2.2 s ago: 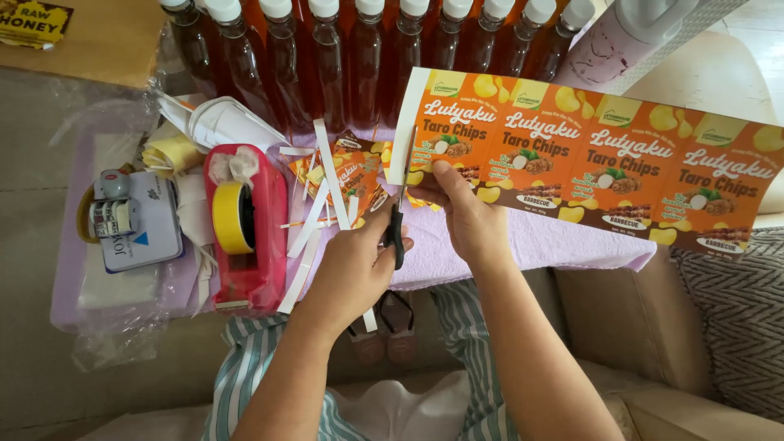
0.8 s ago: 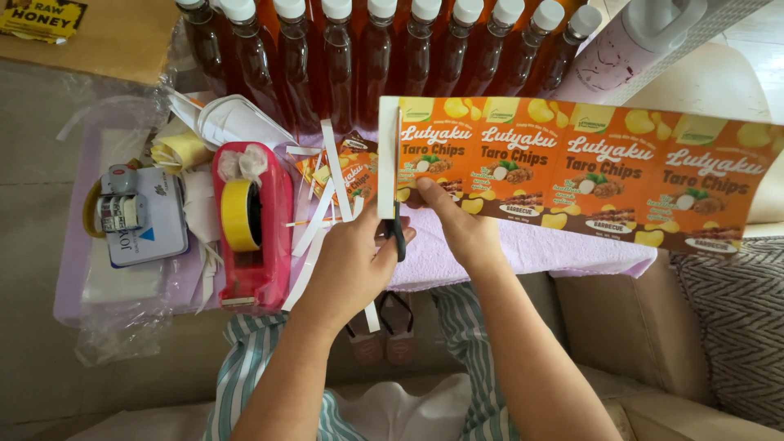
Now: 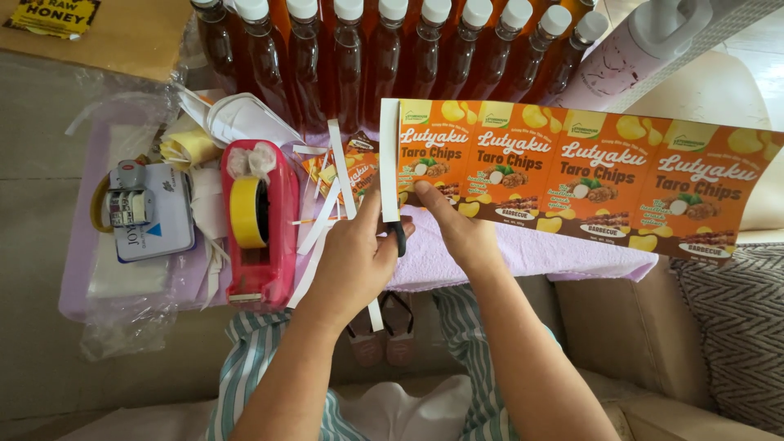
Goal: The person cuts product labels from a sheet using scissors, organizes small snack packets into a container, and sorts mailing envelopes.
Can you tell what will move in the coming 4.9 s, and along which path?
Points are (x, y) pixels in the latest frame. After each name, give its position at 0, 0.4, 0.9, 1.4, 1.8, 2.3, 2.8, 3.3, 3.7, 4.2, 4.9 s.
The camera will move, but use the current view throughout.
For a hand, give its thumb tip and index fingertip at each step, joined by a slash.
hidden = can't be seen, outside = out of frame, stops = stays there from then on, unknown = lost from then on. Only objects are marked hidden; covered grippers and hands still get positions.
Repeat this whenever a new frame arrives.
black-handled scissors: (397, 220) (394, 208) (390, 202) (380, 209) (338, 169) (433, 225) (424, 217) (421, 217) (419, 215) (418, 215) (409, 219)
sheet of orange taro chips labels: (571, 175) (563, 174) (550, 166) (551, 164) (505, 151) (539, 148) (524, 156) (521, 156) (526, 160) (529, 158) (506, 167)
white paper margin strip: (390, 159) (382, 164) (375, 163) (364, 169) hidden hidden hidden hidden hidden hidden hidden
left hand: (411, 227)/(386, 164) (409, 224)/(384, 158) (412, 225)/(393, 167) (409, 211)/(396, 175) (376, 186)/(337, 149) (451, 258)/(430, 206) (438, 248)/(421, 195) (434, 247)/(419, 193) (428, 247)/(419, 199) (426, 246)/(419, 209) (419, 238)/(410, 219)
right hand: (405, 183)/(413, 178) (409, 186)/(420, 173) (411, 187)/(422, 169) (411, 191)/(422, 169) (439, 169)/(440, 183) (484, 157)/(486, 158) (465, 165)/(463, 162) (466, 163)/(463, 159) (463, 166)/(462, 160) (465, 161)/(465, 156) (446, 171)/(452, 163)

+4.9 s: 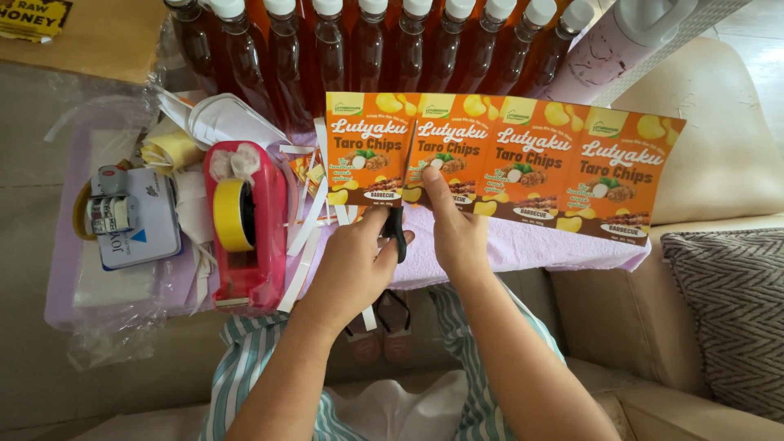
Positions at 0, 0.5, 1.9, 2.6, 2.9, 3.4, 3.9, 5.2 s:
black-handled scissors: (397, 217) (395, 217) (387, 229) (389, 230) (390, 230) (390, 225) (408, 207) (412, 209)
sheet of orange taro chips labels: (492, 162) (494, 164) (474, 167) (475, 168) (476, 169) (471, 164) (548, 156) (555, 158)
single orange taro chips label: hidden hidden hidden hidden hidden (351, 162) (331, 195) (331, 195)
left hand: (407, 237)/(398, 217) (408, 235)/(400, 221) (390, 220)/(387, 195) (394, 219)/(390, 200) (393, 222)/(390, 198) (392, 216)/(391, 189) (421, 253)/(411, 180) (417, 247)/(415, 180)
right hand: (432, 168)/(438, 159) (430, 172)/(437, 160) (412, 181)/(425, 161) (410, 179)/(421, 161) (412, 179)/(423, 160) (411, 177)/(424, 162) (451, 159)/(455, 151) (453, 160)/(459, 150)

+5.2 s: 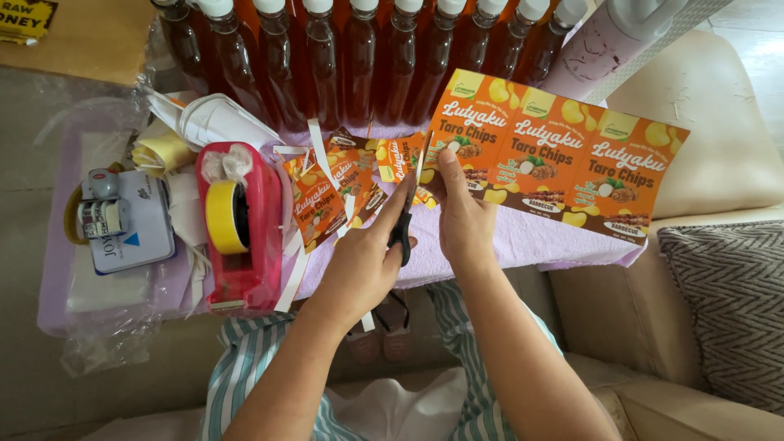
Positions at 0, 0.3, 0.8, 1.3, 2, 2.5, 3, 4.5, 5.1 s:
black-handled scissors: (407, 208) (398, 205) (396, 205) (393, 206) (384, 206) (380, 202) (372, 200) (410, 217) (406, 214)
sheet of orange taro chips labels: (550, 154) (533, 163) (532, 168) (524, 166) (514, 171) (503, 169) (495, 165) (468, 148) (468, 149)
left hand: (413, 246)/(410, 179) (410, 236)/(397, 167) (409, 234)/(391, 167) (403, 232)/(386, 165) (400, 227)/(375, 160) (394, 224)/(371, 153) (396, 213)/(369, 147) (418, 248)/(402, 191) (418, 247)/(400, 195)
right hand: (448, 158)/(454, 148) (428, 171)/(439, 159) (420, 173)/(434, 156) (415, 170)/(428, 154) (396, 182)/(410, 167) (388, 184)/(401, 170) (394, 190)/(405, 176) (438, 174)/(446, 161) (435, 166)/(444, 152)

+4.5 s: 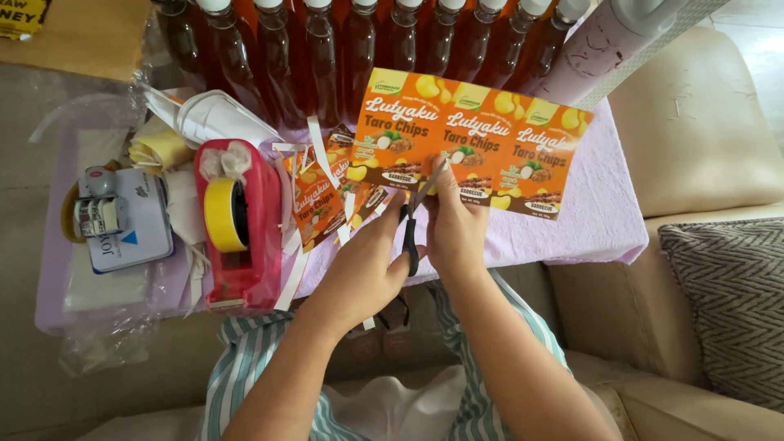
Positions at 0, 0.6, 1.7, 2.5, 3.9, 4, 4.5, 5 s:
black-handled scissors: (410, 214) (406, 212) (408, 212) (397, 218) (384, 232) (385, 232) (388, 233) (389, 211)
sheet of orange taro chips labels: (469, 145) (470, 146) (473, 144) (454, 153) (431, 164) (432, 164) (426, 166) (493, 149)
single orange taro chips label: hidden hidden hidden hidden hidden hidden (347, 172) (323, 205)
left hand: (419, 246)/(403, 188) (418, 245)/(400, 193) (411, 241)/(406, 209) (402, 237)/(399, 221) (390, 225)/(383, 201) (390, 224)/(383, 203) (395, 216)/(385, 182) (407, 250)/(389, 171)
right hand: (439, 171)/(446, 158) (436, 164)/(445, 149) (436, 161)/(447, 144) (419, 170)/(439, 146) (398, 186)/(411, 165) (399, 185)/(413, 164) (396, 186)/(407, 168) (424, 165)/(436, 153)

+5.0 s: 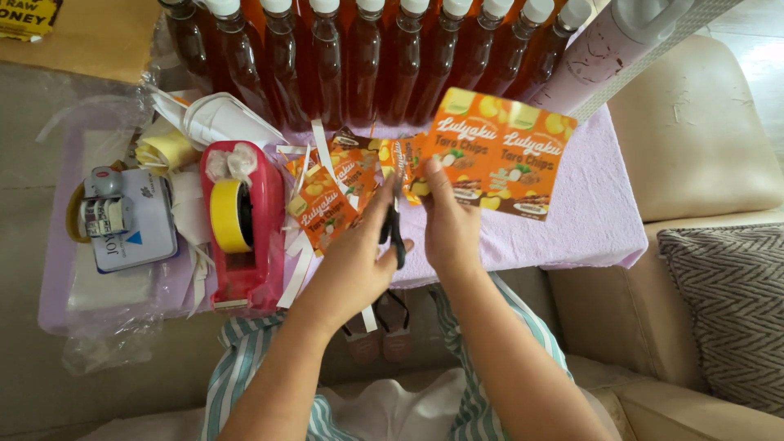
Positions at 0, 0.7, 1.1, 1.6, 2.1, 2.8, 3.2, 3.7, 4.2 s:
black-handled scissors: (393, 213) (411, 215) (410, 214) (411, 215) (398, 213) (392, 211) (388, 210) (384, 204) (346, 182)
sheet of orange taro chips labels: (495, 153) (507, 152) (509, 153) (514, 152) (485, 162) (476, 164) (470, 168) (461, 170) (452, 165)
left hand: (411, 252)/(393, 174) (418, 255)/(411, 189) (414, 254)/(412, 188) (414, 253)/(411, 187) (411, 244)/(399, 172) (406, 239)/(389, 164) (403, 236)/(383, 166) (393, 235)/(375, 159) (388, 195)/(352, 161)
right hand: (428, 168)/(439, 157) (442, 164)/(437, 165) (441, 162)/(441, 158) (437, 161)/(445, 151) (414, 173)/(433, 153) (402, 191)/(419, 171) (398, 183)/(411, 164) (389, 191)/(398, 181) (388, 198)/(402, 182)

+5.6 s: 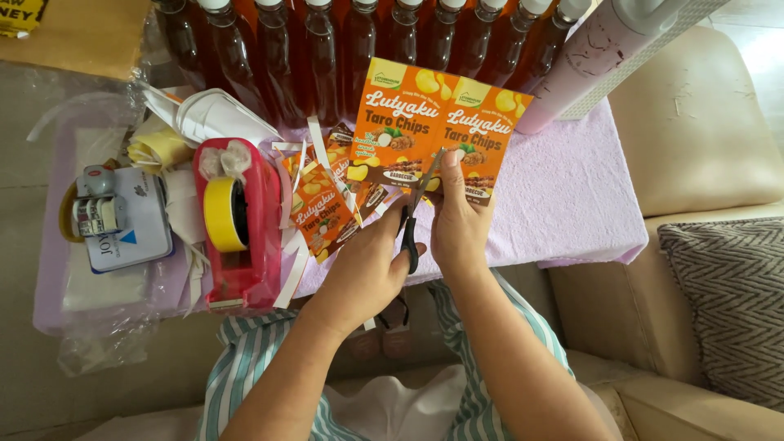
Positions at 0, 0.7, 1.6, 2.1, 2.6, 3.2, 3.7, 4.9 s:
black-handled scissors: (409, 213) (408, 214) (406, 216) (395, 221) (396, 222) (391, 231) (391, 231) (410, 218)
sheet of orange taro chips labels: (437, 132) (439, 134) (437, 133) (413, 145) (414, 146) (396, 164) (426, 162) (471, 140)
single orange taro chips label: hidden hidden hidden hidden hidden hidden (350, 167) (327, 185)
left hand: (421, 246)/(407, 199) (417, 245)/(407, 199) (413, 243)/(406, 212) (398, 241)/(398, 218) (399, 242)/(397, 226) (397, 218)/(395, 198) (397, 213)/(386, 192) (418, 253)/(407, 192)
right hand: (450, 150)/(452, 143) (452, 149)/(455, 142) (450, 155)/(454, 148) (427, 163)/(432, 158) (428, 162)/(432, 157) (407, 174)/(406, 174) (405, 173)/(403, 174) (446, 152)/(448, 150)

